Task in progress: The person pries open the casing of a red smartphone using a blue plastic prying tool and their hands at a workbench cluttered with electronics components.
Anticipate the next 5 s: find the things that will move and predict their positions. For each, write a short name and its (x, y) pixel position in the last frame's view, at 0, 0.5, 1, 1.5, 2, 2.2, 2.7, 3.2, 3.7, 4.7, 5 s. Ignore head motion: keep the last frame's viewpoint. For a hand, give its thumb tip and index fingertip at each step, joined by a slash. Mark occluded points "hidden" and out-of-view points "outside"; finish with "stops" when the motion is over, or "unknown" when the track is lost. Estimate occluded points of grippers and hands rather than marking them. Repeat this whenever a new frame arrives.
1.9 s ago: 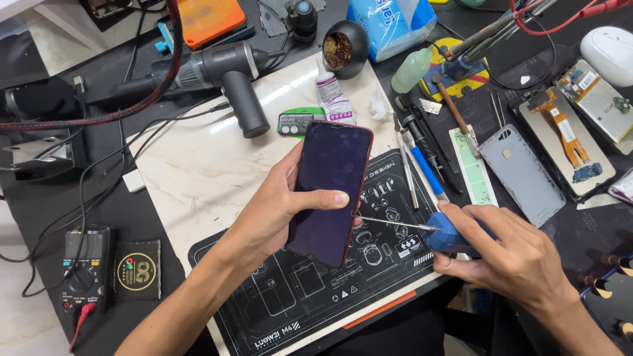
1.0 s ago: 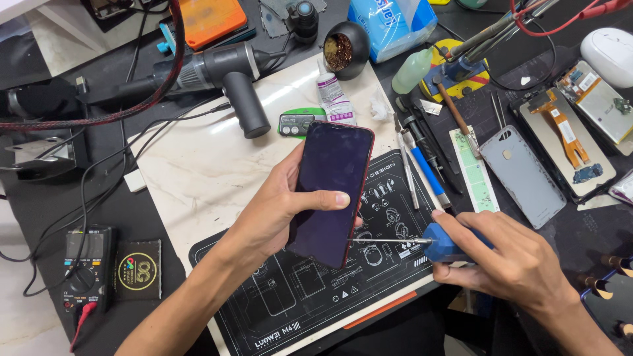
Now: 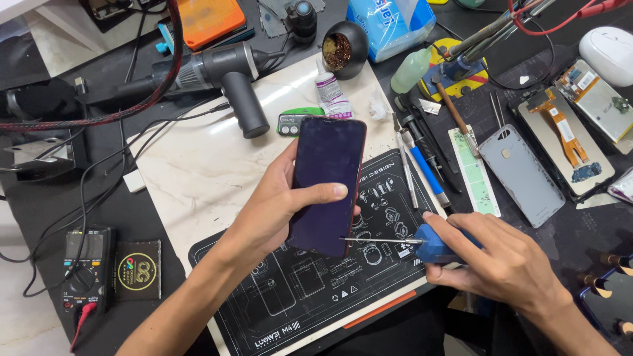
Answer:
red smartphone: (326, 186) (330, 161) (344, 176) (350, 176) (348, 174) (348, 175) (349, 176) (348, 176) (347, 176) (346, 176) (343, 172)
blue tool with metal rod: (442, 244) (458, 222) (461, 236) (459, 238) (454, 242) stops
left hand: (344, 191)/(341, 145) (334, 178)/(339, 136) (348, 203)/(348, 140) (350, 210)/(349, 143) (349, 207)/(350, 142) (350, 206)/(349, 142) (350, 208)/(351, 142) (349, 208)/(351, 141) (348, 207)/(349, 141) (346, 206)/(349, 141) (343, 202)/(342, 136)
right hand: (431, 259)/(431, 216) (442, 237)/(450, 191) (444, 248)/(452, 204) (441, 250)/(453, 208) (440, 256)/(448, 210) (437, 257)/(447, 210) (438, 254)/(447, 210) stops

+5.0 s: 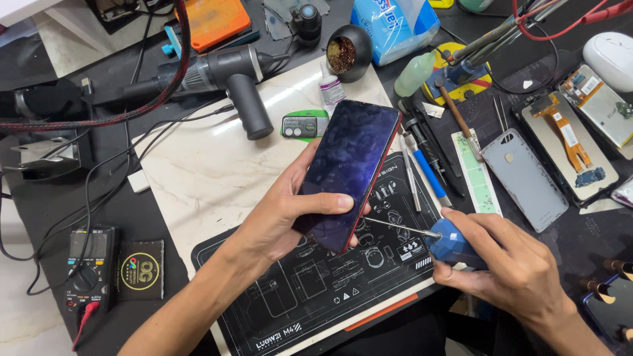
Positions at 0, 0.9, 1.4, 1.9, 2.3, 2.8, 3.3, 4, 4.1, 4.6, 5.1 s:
red smartphone: (349, 174) (348, 173) (344, 162) (362, 224) (360, 227) (359, 232) (359, 232) (359, 232) (359, 232) (359, 232) (357, 226)
blue tool with metal rod: (455, 244) (453, 244) (451, 249) (482, 220) (488, 220) (485, 222) (486, 228) (547, 197) (563, 188) (525, 195) (518, 194)
left hand: (349, 204)/(348, 138) (353, 204)/(349, 137) (349, 197)/(341, 134) (362, 227)/(350, 210) (354, 232)/(339, 196) (391, 214)/(384, 178) (404, 201)/(396, 192) (356, 160)/(365, 151) (349, 149)/(351, 141) (355, 151)/(353, 145) (356, 257)/(327, 197)
right hand: (440, 255)/(450, 215) (438, 258)/(447, 214) (436, 263)/(444, 216) (465, 239)/(465, 195) (469, 240)/(468, 179) (465, 243)/(460, 186) (474, 253)/(459, 189) (509, 225)/(513, 174) (524, 210)/(537, 163) (497, 213)/(509, 168) (493, 212)/(508, 167)

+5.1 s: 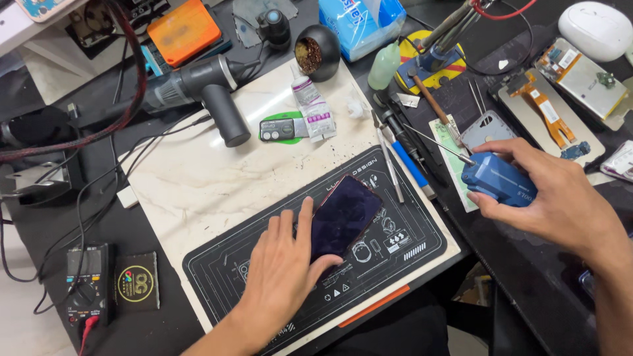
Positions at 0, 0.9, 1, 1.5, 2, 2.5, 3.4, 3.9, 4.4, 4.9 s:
red smartphone: (336, 224) (328, 207) (317, 203) (319, 214) (316, 216) (315, 217) (315, 215) (314, 214) (313, 214) (314, 209)
blue tool with metal rod: (497, 178) (496, 189) (489, 193) (454, 208) (453, 208) (451, 213) (451, 213) (447, 219) (442, 224) (440, 228)
left hand: (341, 255)/(307, 197) (312, 203)/(314, 193) (311, 185)/(316, 178) (326, 167)/(339, 172) (335, 179)/(342, 179) (334, 179)/(340, 180) (335, 181)/(341, 178) (334, 176)/(338, 178) (331, 173)/(338, 174) (323, 159)/(335, 168)
right hand: (473, 199)/(485, 151) (472, 209)/(481, 161) (467, 216)/(473, 166) (437, 230)/(435, 179) (434, 229)/(436, 179) (435, 233)/(437, 181) (436, 235)/(439, 181) (434, 239)/(432, 189) (432, 244)/(427, 196) (428, 247)/(425, 198)

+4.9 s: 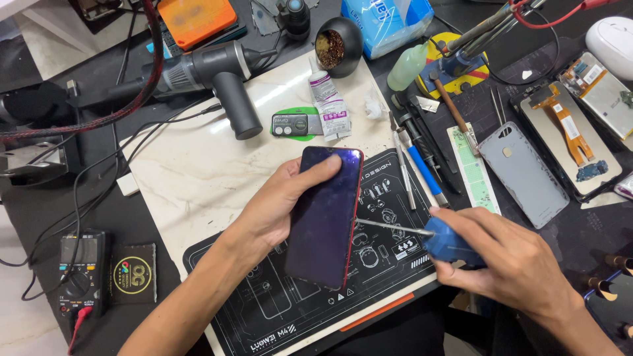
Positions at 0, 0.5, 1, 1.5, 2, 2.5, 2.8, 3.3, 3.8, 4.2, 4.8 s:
red smartphone: (324, 217) (330, 193) (336, 206) (338, 208) (336, 206) (335, 204) (335, 204) stops
blue tool with metal rod: (452, 242) (477, 220) (467, 228) (474, 231) (473, 233) (473, 234) (472, 234) (472, 234) (469, 237) (469, 237) (465, 240)
left hand: (335, 164)/(346, 173) (333, 163)/(342, 152) (355, 210)/(352, 148) (355, 217)/(351, 143) (356, 216)/(351, 144) (355, 215)/(350, 144) (355, 212)/(350, 144) (354, 212)/(350, 146) (354, 208)/(349, 144) stops
right hand: (438, 261)/(438, 210) (454, 236)/(462, 184) (447, 249)/(450, 197) (458, 247)/(461, 196) (460, 250)/(462, 198) (459, 251)/(462, 198) (459, 251)/(462, 199) (461, 251)/(462, 199) (457, 256)/(459, 203) (457, 256)/(457, 205) (453, 262)/(452, 210)

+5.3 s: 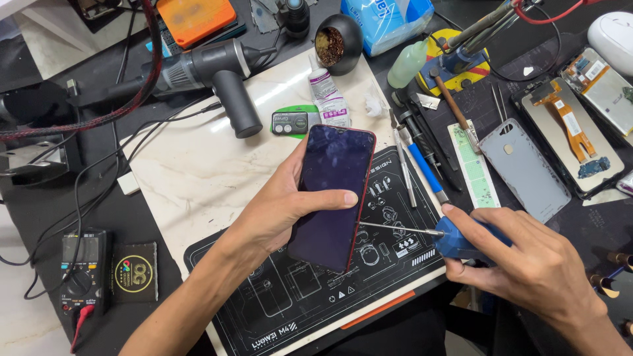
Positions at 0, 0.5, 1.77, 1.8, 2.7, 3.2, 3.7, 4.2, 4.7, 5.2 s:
red smartphone: (331, 198) (332, 185) (343, 184) (343, 184) (341, 179) (341, 178) (340, 175) (339, 175) (329, 173) (306, 180)
blue tool with metal rod: (464, 240) (483, 226) (471, 227) (471, 228) (466, 233) (466, 232) (464, 232) (463, 230) (458, 226) (446, 218)
left hand: (353, 201)/(349, 141) (337, 178)/(337, 145) (358, 209)/(334, 120) (357, 209)/(334, 119) (355, 205)/(338, 120) (354, 205)/(334, 118) (354, 202)/(335, 123) (355, 201)/(335, 122) (347, 198)/(326, 120) (329, 194)/(302, 135)
right hand: (452, 263)/(450, 212) (461, 246)/(468, 190) (455, 245)/(461, 195) (456, 245)/(462, 195) (452, 253)/(456, 201) (455, 250)/(457, 199) (450, 252)/(451, 200) (451, 249)/(450, 197) (443, 252)/(445, 195) (430, 239)/(431, 189)

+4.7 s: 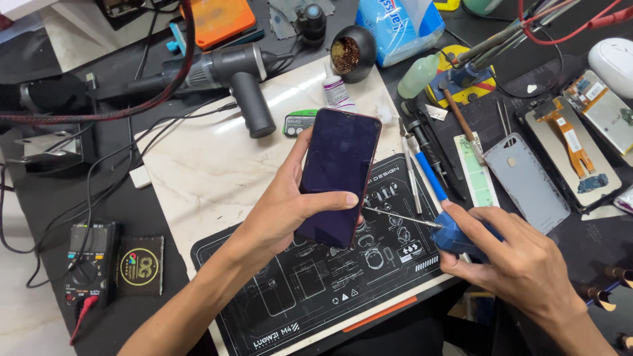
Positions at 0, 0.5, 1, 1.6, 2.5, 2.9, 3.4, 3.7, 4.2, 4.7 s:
red smartphone: (338, 177) (314, 183) (310, 186) (312, 185) (348, 171) (385, 143) (383, 145) (383, 140) stops
blue tool with metal rod: (460, 236) (448, 228) (437, 233) (441, 232) (461, 225) (484, 212) (490, 216) (486, 215) stops
left hand: (355, 202)/(337, 125) (336, 197)/(312, 138) (328, 204)/(305, 145) (331, 203)/(306, 143) (360, 192)/(345, 123) (393, 157)/(397, 101) (393, 156)/(394, 104) (397, 157)/(394, 99) (396, 160)/(392, 95) (395, 159)/(388, 89)
right hand: (444, 262)/(449, 205) (432, 247)/(436, 198) (423, 259)/(420, 202) (434, 260)/(428, 203) (444, 246)/(448, 195) (465, 226)/(475, 179) (467, 229)/(481, 184) (464, 229)/(477, 184) (463, 232)/(478, 186) (464, 236)/(479, 186)

